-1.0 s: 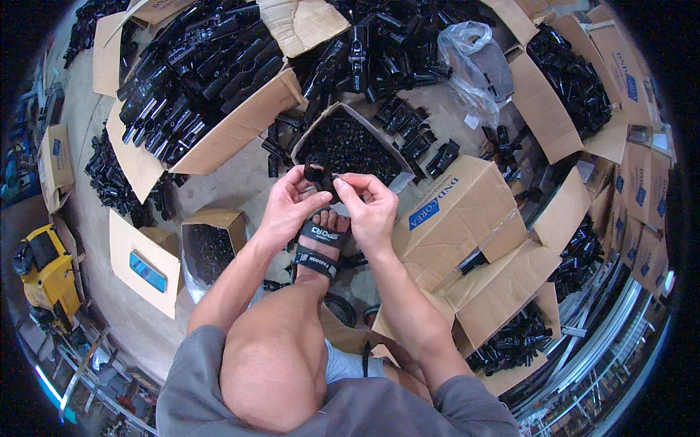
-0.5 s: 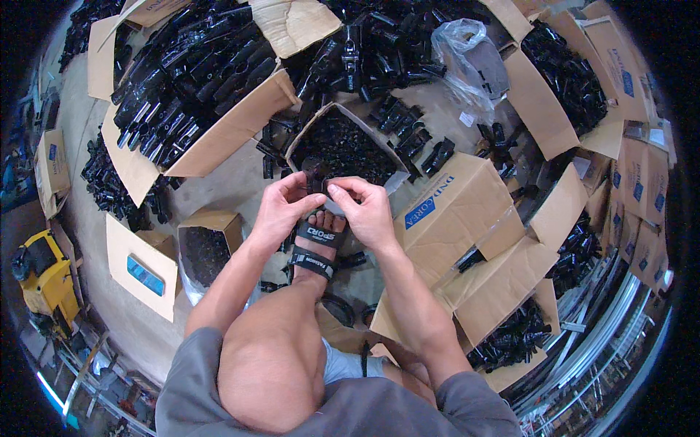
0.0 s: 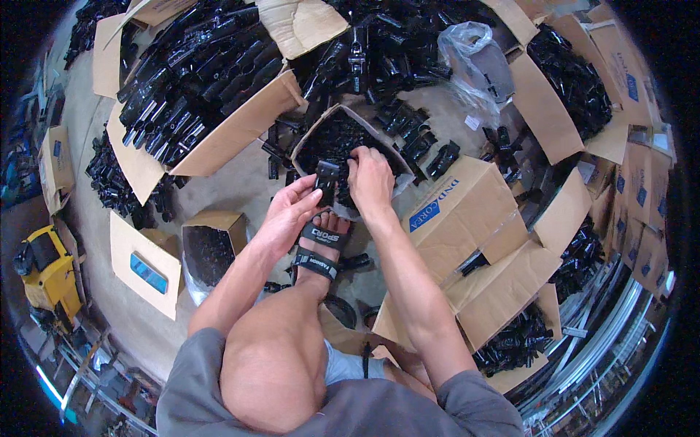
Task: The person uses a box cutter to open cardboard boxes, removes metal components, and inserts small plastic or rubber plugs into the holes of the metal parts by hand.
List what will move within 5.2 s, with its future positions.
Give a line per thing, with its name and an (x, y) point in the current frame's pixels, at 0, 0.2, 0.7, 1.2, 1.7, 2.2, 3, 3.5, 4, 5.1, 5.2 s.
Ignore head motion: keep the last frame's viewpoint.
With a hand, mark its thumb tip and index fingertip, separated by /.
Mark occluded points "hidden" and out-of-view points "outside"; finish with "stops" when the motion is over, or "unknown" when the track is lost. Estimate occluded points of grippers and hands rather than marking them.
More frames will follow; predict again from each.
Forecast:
black metal pipe joint: (326, 180) (336, 181) (333, 175) (330, 172) (331, 175) (337, 176) (300, 169) hidden hidden hidden hidden
black metal pipe joint: (419, 144) (419, 144) (419, 144) (419, 144) (419, 144) (419, 144) (419, 144) (416, 138) (418, 140) (397, 209) (388, 206)
left hand: (321, 192)/(324, 179) (322, 191)/(325, 175) (326, 189)/(322, 170) (328, 186)/(323, 169) (329, 191)/(323, 172) (331, 193)/(327, 174) (295, 186)/(290, 170) (203, 154)/(179, 142) (370, 191)/(374, 159) (380, 216)/(378, 196) (377, 220)/(376, 198)
right hand: (353, 160)/(357, 157) (354, 161)/(358, 159) (351, 184)/(351, 175) (348, 180)/(348, 174) (341, 176)/(349, 178) (350, 182)/(358, 184) (442, 133)/(439, 146) (411, 137)/(434, 144) (411, 141)/(437, 137) (401, 204)/(402, 187) (399, 206)/(399, 191)

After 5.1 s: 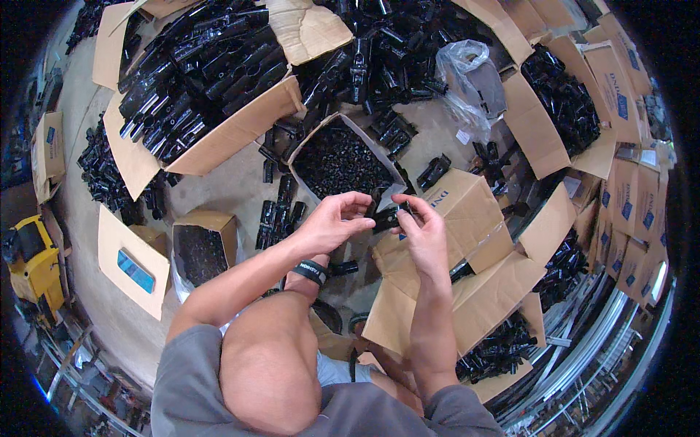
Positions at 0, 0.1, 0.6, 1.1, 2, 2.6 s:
black metal pipe joint: (389, 217) (381, 215) (366, 221) (363, 223) (299, 186) (307, 188)
left hand: (372, 224)/(371, 204) (370, 227)/(369, 207) (359, 244)/(362, 225) (355, 247)/(353, 232) (305, 204)/(309, 195) (310, 206)/(314, 198)
right hand: (393, 212)/(395, 197) (392, 215)/(391, 200) (368, 220)/(372, 208) (367, 221)/(372, 209) (318, 174)/(319, 164) (334, 191)/(336, 186)

